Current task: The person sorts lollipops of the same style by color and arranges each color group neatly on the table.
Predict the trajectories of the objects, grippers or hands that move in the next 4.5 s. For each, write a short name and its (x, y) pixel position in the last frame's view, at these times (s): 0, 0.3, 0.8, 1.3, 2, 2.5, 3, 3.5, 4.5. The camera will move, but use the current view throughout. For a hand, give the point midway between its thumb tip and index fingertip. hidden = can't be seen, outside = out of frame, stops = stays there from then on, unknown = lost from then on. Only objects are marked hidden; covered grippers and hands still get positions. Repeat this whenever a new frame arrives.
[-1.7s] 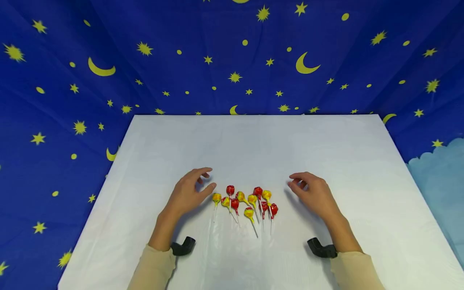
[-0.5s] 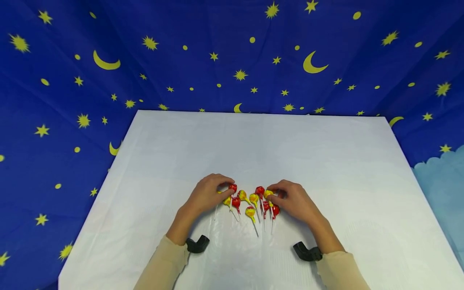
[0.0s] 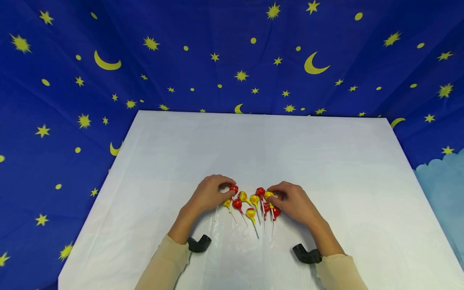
red lollipop: (233, 189) (234, 189) (233, 187) (235, 181) (242, 162) (243, 148) (245, 140) (246, 137) (253, 133)
left hand: (233, 190) (233, 190) (233, 188) (235, 180) (242, 162) (244, 149) (245, 140) (246, 137) (253, 132)

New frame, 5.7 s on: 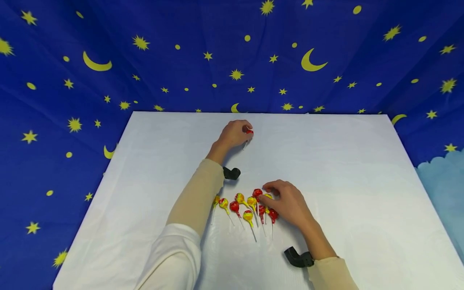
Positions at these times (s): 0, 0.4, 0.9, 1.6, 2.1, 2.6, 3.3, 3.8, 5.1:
red lollipop: (257, 193) (257, 193) (256, 192) (256, 191) (256, 191) (256, 192) (256, 191) (256, 192) (260, 167)
left hand: (251, 132) (247, 128) (242, 129) (238, 142) (230, 158) (218, 176) (214, 195) (212, 200) unknown
right hand: (259, 194) (255, 194) (254, 193) (255, 193) (254, 193) (254, 194) (254, 193) (254, 193) (260, 166)

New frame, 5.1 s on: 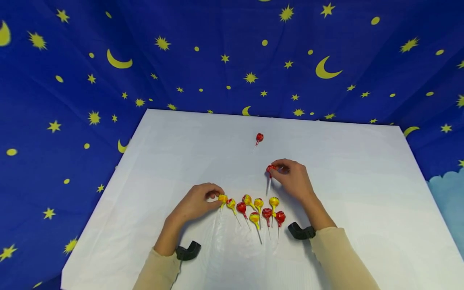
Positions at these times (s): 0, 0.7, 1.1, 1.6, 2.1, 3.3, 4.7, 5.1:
red lollipop: (270, 169) (272, 153) (270, 144) (269, 139) stops
right hand: (270, 168) (271, 152) (269, 144) (269, 138) (269, 137) (272, 144) (273, 174) (270, 188)

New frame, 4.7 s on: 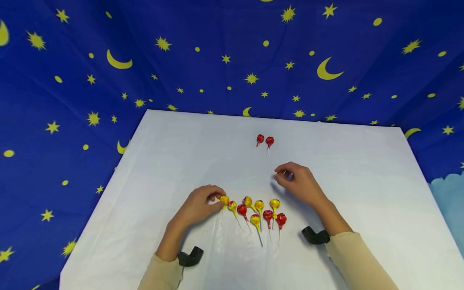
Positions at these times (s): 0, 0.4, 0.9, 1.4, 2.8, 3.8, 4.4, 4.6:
yellow lollipop: (225, 200) (224, 199) (224, 199) (224, 199) (246, 180) (257, 164) (257, 160) (256, 159)
left hand: (223, 201) (222, 201) (222, 201) (223, 201) (244, 180) (255, 163) (255, 159) (256, 159)
right hand: (274, 175) (271, 190) (271, 200) (271, 205) stops

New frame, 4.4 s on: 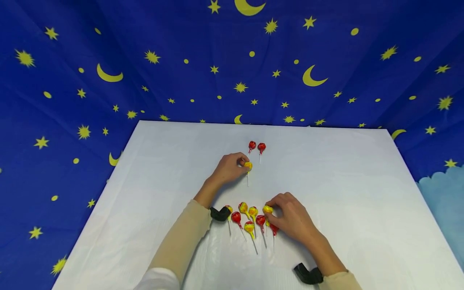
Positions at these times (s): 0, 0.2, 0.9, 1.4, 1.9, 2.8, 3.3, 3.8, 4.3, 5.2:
yellow lollipop: (268, 209) (267, 210) (268, 210) (267, 210) (267, 210) (267, 210) (268, 210) (268, 210) (266, 210) (264, 193)
left hand: (247, 165) (248, 165) (248, 163) (247, 163) (240, 164) (229, 191) (227, 210) (226, 215) stops
right hand: (265, 211) (265, 211) (265, 211) (264, 212) (264, 212) (264, 211) (264, 212) (264, 212) (263, 211) (261, 194)

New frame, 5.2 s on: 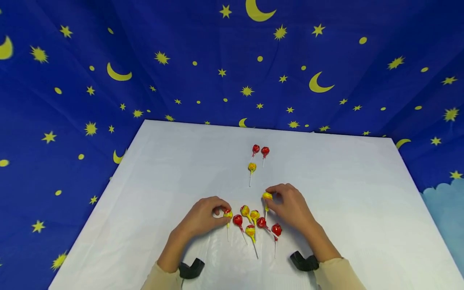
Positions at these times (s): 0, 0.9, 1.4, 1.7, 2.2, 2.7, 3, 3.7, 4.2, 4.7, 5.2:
yellow lollipop: (268, 197) (262, 174) (262, 170) stops
right hand: (264, 198) (260, 174) (259, 171) (259, 169) (260, 168) (264, 171) (267, 178) (267, 195) (271, 207) (271, 223) (269, 233)

